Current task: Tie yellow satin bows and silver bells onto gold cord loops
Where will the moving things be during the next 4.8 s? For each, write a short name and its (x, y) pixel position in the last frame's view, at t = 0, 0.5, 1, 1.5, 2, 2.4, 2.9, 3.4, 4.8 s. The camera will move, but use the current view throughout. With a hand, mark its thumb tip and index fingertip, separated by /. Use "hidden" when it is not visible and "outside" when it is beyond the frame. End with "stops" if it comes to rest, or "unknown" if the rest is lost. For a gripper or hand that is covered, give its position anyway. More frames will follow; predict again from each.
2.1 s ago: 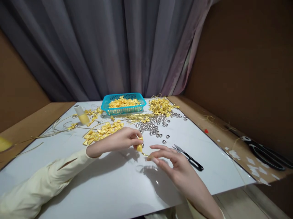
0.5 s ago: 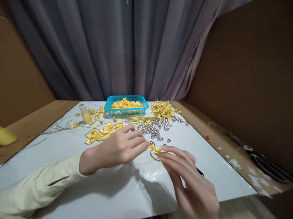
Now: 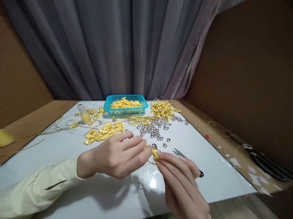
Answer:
yellow satin bow with bell and gold cord loop: (155, 154) (153, 156) (154, 160) (150, 154) (149, 148) (150, 149) (150, 152) (149, 152) (148, 151)
left hand: (144, 159)/(152, 153) (142, 160)/(149, 153) (142, 162)/(154, 156) (148, 148)/(150, 153) (148, 143)/(148, 148) (147, 143)/(145, 150) (148, 149)/(143, 157) (148, 151)/(143, 158) (146, 148)/(145, 154)
right hand: (169, 175)/(153, 164) (166, 178)/(152, 166) (166, 177)/(152, 169) (159, 163)/(152, 163) (154, 154)/(148, 158) (154, 153)/(148, 157) (161, 154)/(154, 166) (158, 153)/(150, 158) (155, 152)/(149, 155)

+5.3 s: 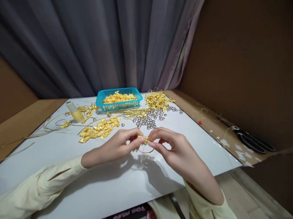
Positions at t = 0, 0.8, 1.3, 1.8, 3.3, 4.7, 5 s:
yellow satin bow with bell and gold cord loop: (146, 141) (142, 151) (140, 153) (140, 153) (140, 153) (142, 155) (142, 155)
left hand: (145, 138)/(141, 147) (140, 150)/(139, 157) (140, 152)/(139, 158) (140, 152)/(138, 159) (140, 148)/(138, 158) (140, 157)/(140, 162) (140, 157)/(141, 161)
right hand: (151, 141)/(149, 146) (143, 155)/(146, 159) (143, 153)/(143, 159) (144, 154)/(145, 160) (144, 151)/(145, 160) (148, 154)/(145, 160) (149, 155)/(146, 160)

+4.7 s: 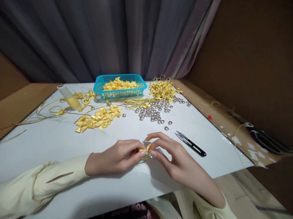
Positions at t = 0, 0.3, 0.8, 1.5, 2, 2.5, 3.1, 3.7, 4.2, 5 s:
yellow satin bow with bell and gold cord loop: (146, 150) (146, 150) (145, 150) (146, 151) (147, 151) (147, 153) (147, 151) (148, 153) (149, 147) (147, 143)
left hand: (144, 153)/(144, 157) (144, 153)/(144, 157) (145, 154)/(146, 154) (144, 151)/(146, 155) (146, 148)/(145, 155) (147, 150)/(146, 155) (149, 156)/(147, 156) (148, 152)/(147, 156) (147, 146)/(146, 151) (143, 145)/(144, 150)
right hand: (153, 150)/(149, 157) (153, 151)/(151, 158) (154, 149)/(152, 155) (155, 150)/(153, 156) (156, 152)/(153, 157) (157, 152)/(154, 157) (157, 152)/(154, 157) (157, 154)/(155, 159) (160, 145)/(157, 145) (152, 157)/(152, 159)

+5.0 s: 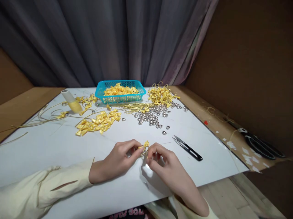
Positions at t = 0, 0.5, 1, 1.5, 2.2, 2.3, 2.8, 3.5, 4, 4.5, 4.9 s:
yellow satin bow with bell and gold cord loop: (145, 147) (141, 140) (140, 139) (134, 129) (135, 129) (135, 128) (135, 129) (140, 137) (141, 137) (143, 140) (143, 141)
left hand: (141, 149)/(142, 153) (140, 139)/(138, 145) (140, 138)/(138, 143) (136, 126)/(134, 131) (134, 126)/(133, 130) (135, 126)/(133, 130) (135, 127)/(134, 132) (139, 137)/(138, 141) (140, 138)/(139, 143) (140, 141)/(140, 145) (140, 143)/(141, 146)
right hand: (150, 160)/(150, 163) (186, 179)/(182, 174) (199, 209)/(188, 207) outside/(87, 197) (113, 214)/(97, 194) (115, 210)/(101, 199) (138, 201)/(118, 193) (172, 136)/(157, 128) (158, 130)/(159, 134) (154, 133)/(149, 140) (153, 134)/(149, 141)

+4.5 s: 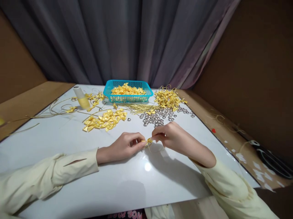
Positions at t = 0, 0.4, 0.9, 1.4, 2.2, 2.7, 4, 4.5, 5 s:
yellow satin bow with bell and gold cord loop: (148, 142) (148, 143) (149, 144) (150, 146) (144, 138) (145, 132) (144, 128) (143, 127) (144, 130)
left hand: (145, 143)/(145, 147) (146, 145)/(145, 148) (146, 146)/(146, 148) (145, 147)/(146, 150) (142, 139)/(144, 142) (140, 136)/(141, 137) (140, 131)/(139, 134) (140, 130)/(140, 133) (141, 132)/(142, 135)
right hand: (159, 136)/(155, 143) (159, 137)/(155, 144) (159, 137)/(155, 144) (160, 139)/(155, 146) (148, 135)/(147, 132) (150, 130)/(151, 129) (147, 144)/(149, 146) (157, 143)/(159, 148) (187, 124)/(186, 120)

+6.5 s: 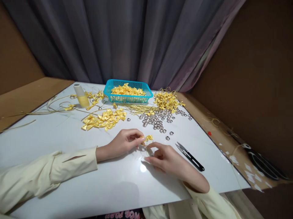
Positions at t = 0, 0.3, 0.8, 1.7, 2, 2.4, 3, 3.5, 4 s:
yellow satin bow with bell and gold cord loop: (148, 139) (146, 134) (143, 130) (147, 137) (147, 138) (147, 138) (148, 140) (148, 139) (146, 138)
left hand: (145, 139)/(144, 143) (143, 135)/(142, 138) (141, 131)/(139, 135) (144, 138)/(144, 142) (142, 139)/(144, 143) (142, 140)/(144, 143) (143, 142)/(145, 145) (143, 142)/(144, 145) (142, 140)/(144, 142)
right hand: (146, 156)/(146, 154) (147, 163)/(153, 174) (202, 154)/(199, 148) (173, 134)/(165, 142) (160, 129)/(153, 136) (153, 129)/(149, 135) (148, 129)/(149, 136) (149, 130)/(149, 137) (147, 131)/(145, 127)

